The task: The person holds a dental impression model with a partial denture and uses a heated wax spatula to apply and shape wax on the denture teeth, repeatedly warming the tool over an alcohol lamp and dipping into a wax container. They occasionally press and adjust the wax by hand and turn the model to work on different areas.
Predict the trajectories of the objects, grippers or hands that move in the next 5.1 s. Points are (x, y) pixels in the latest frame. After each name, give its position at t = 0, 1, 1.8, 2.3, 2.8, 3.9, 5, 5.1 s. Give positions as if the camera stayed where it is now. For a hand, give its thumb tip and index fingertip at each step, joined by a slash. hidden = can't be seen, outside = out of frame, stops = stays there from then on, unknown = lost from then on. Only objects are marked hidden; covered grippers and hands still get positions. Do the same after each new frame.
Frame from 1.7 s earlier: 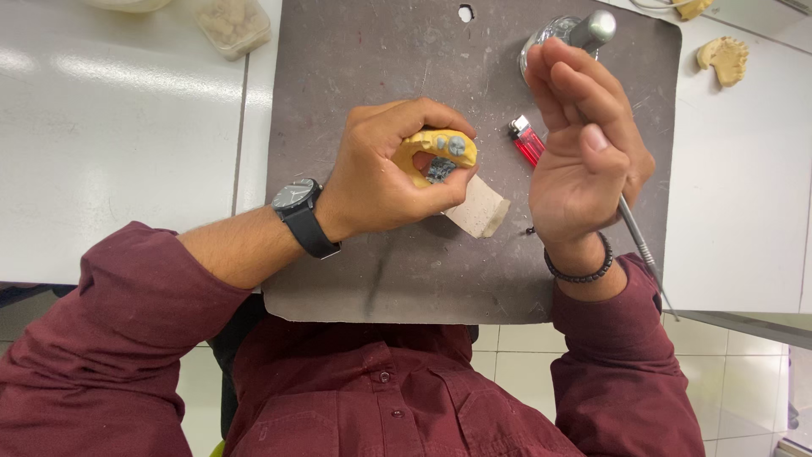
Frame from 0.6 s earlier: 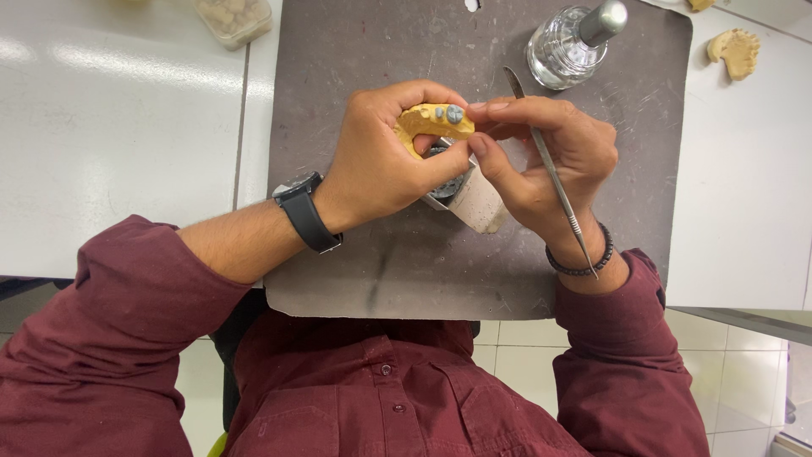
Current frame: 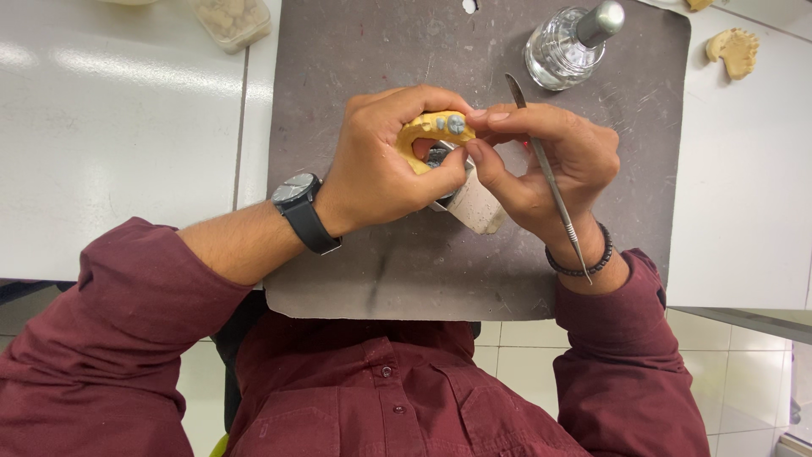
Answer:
yellow dental model with blue wax teeth: (431, 132) (435, 158) (416, 67) (412, 42) (412, 44) (411, 58) (467, 70) (468, 72)
metal wax spatula: (549, 179) (547, 200) (511, 135) (488, 119) (486, 121) (595, 109) (463, 79) (463, 79)
left hand: (464, 151)/(471, 115) (451, 163)/(464, 124) (432, 74)/(436, 40) (414, 47)/(428, 15) (411, 47)/(427, 20) (425, 62)/(439, 31) (396, 65)/(377, 64) (403, 65)/(385, 68)
right hand: (471, 139)/(497, 114) (464, 167)/(494, 145) (450, 90)/(462, 54) (444, 95)/(445, 38) (440, 94)/(444, 38) (574, 31)/(515, 97) (481, 82)/(503, 45) (482, 83)/(502, 46)

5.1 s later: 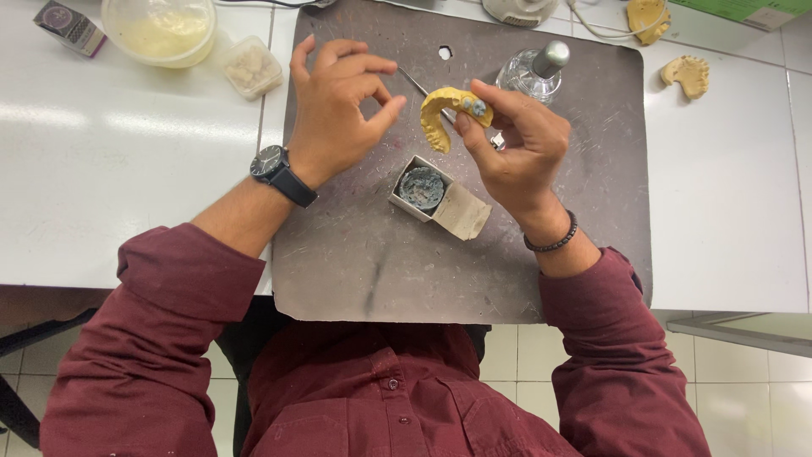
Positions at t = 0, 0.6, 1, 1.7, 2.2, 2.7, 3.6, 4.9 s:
yellow dental model with blue wax teeth: (449, 105) (428, 108) (415, 97) (423, 122) (424, 131) (428, 241) (431, 215) (409, 139)
metal wax spatula: (440, 108) (440, 108) (440, 108) (440, 108) (440, 108) (440, 108) (440, 108) (546, 156)
left hand: (397, 105)/(381, 108) (441, 160)/(443, 82) (419, 137)/(429, 74) (425, 161)/(444, 94) (429, 185)/(444, 109) (434, 289)/(438, 207) (435, 256)/(448, 190) (445, 163)/(428, 130)
right hand: (462, 114)/(475, 83) (459, 117)/(458, 89) (445, 125)/(455, 90) (449, 141)/(461, 109) (447, 154)/(476, 124) (444, 247)/(485, 237) (442, 236)/(480, 222) (479, 145)/(488, 141)

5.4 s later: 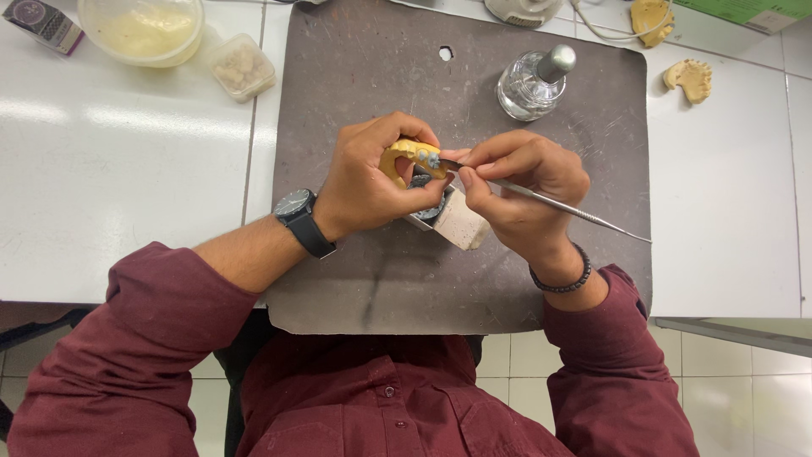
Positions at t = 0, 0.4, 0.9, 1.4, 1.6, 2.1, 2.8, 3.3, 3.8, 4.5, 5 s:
metal wax spatula: (543, 199) (536, 206) (542, 197) (543, 202) (542, 202) (543, 196) (538, 206) (535, 209) (558, 195) (536, 214) (542, 211)
right hand: (462, 170)/(484, 172) (454, 168)/(477, 172) (464, 166)/(487, 165) (461, 169)/(486, 169) (459, 171)/(482, 173) (469, 158)/(491, 162) (462, 167)/(486, 171) (458, 169)/(481, 177) (486, 150)/(505, 145) (461, 171)/(482, 176) (466, 169)/(485, 170)

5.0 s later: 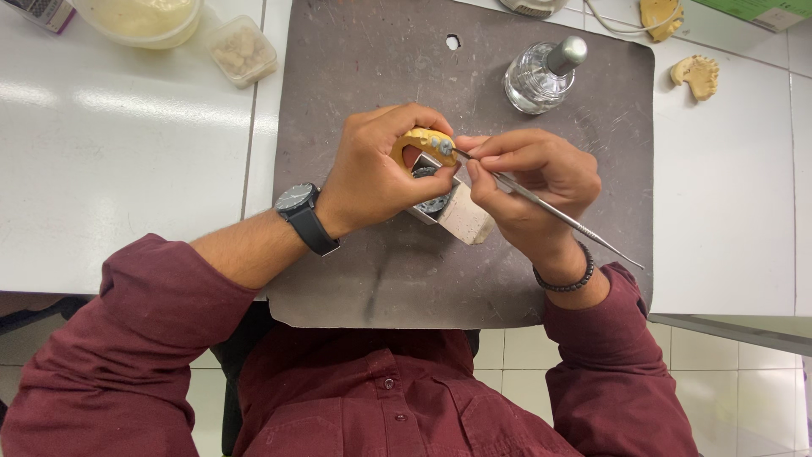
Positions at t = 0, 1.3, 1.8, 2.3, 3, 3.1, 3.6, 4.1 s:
yellow dental model with blue wax teeth: (421, 142) (421, 147) (421, 149) (423, 151) (424, 151) (425, 154) (437, 156) (445, 159)
metal wax spatula: (547, 207) (542, 215) (549, 213) (546, 218) (559, 208) (560, 209) (562, 199) (553, 218)
left hand: (454, 169)/(449, 136) (450, 173)/(448, 144) (453, 178)/(449, 148) (455, 178)/(449, 148) (452, 190)/(449, 163) (452, 192)/(447, 166) (459, 157)/(464, 123) (457, 173)/(466, 115)
right hand: (470, 163)/(489, 164) (460, 170)/(484, 175) (470, 171)/(496, 172) (464, 174)/(488, 175) (476, 171)/(499, 173) (480, 172)/(499, 168) (494, 153)/(510, 146) (488, 160)/(507, 161)

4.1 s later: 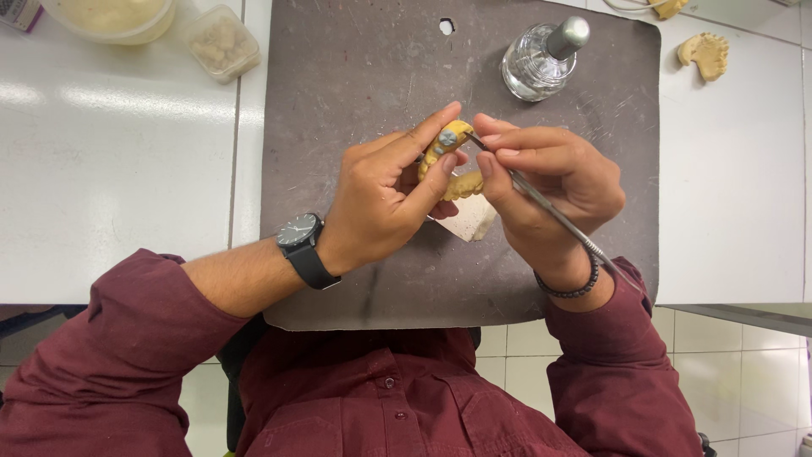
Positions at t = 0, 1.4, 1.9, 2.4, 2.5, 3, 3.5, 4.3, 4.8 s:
yellow dental model with blue wax teeth: (441, 152) (435, 171) (438, 171) (430, 172) (428, 172) (424, 174) stops
metal wax spatula: (554, 212) (542, 237) (557, 232) (555, 237) (549, 242) (561, 230) (548, 239) stops
left hand: (454, 166)/(463, 106) (456, 181)/(448, 127) (454, 182)/(457, 130) (437, 177)/(461, 136) (436, 178)/(460, 137) (441, 180)/(460, 151) stops
right hand: (487, 152)/(506, 153) (467, 179)/(489, 188) (482, 173)/(505, 179) (482, 185)/(511, 182) (472, 186)/(501, 186) (488, 176)/(515, 173) (471, 182)/(497, 185) stops

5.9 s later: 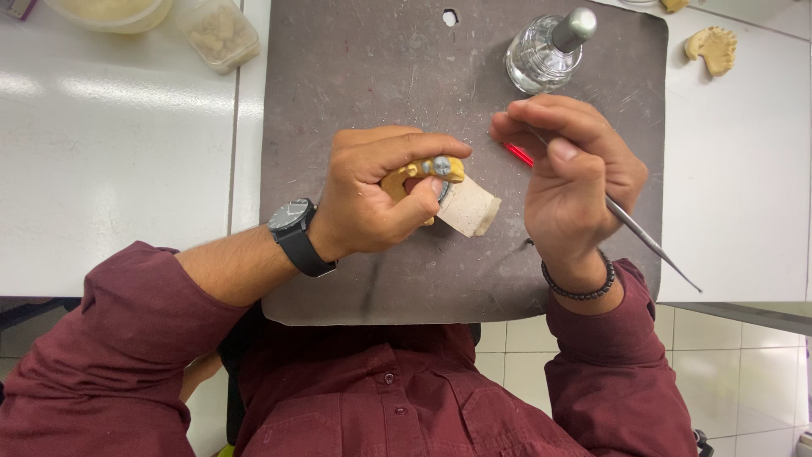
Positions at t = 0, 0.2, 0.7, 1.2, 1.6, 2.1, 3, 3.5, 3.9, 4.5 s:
yellow dental model with blue wax teeth: (419, 173) (417, 160) (415, 156) (413, 157) (414, 158) (413, 159) (418, 140) (458, 101) (456, 103) (445, 134)
metal wax spatula: (614, 207) (618, 209) (569, 186) (552, 208) (551, 211) (562, 215) (520, 179) (549, 154) (549, 160) (537, 193)
left hand: (431, 180)/(461, 153) (431, 166)/(457, 139) (428, 161)/(452, 135) (427, 162)/(454, 137) (426, 164)/(453, 139) (427, 164)/(455, 137) (408, 106)/(445, 113) (383, 68)/(377, 73) (417, 96)/(436, 35) (424, 135)/(449, 95)
right hand: (572, 151)/(537, 116) (601, 146)/(530, 130) (482, 151)/(495, 139) (469, 165)/(492, 167) (466, 167)/(490, 168) (480, 165)/(503, 167) (441, 149)/(459, 113) (483, 104)/(504, 74) (482, 106)/(505, 79) (461, 144)/(496, 124)

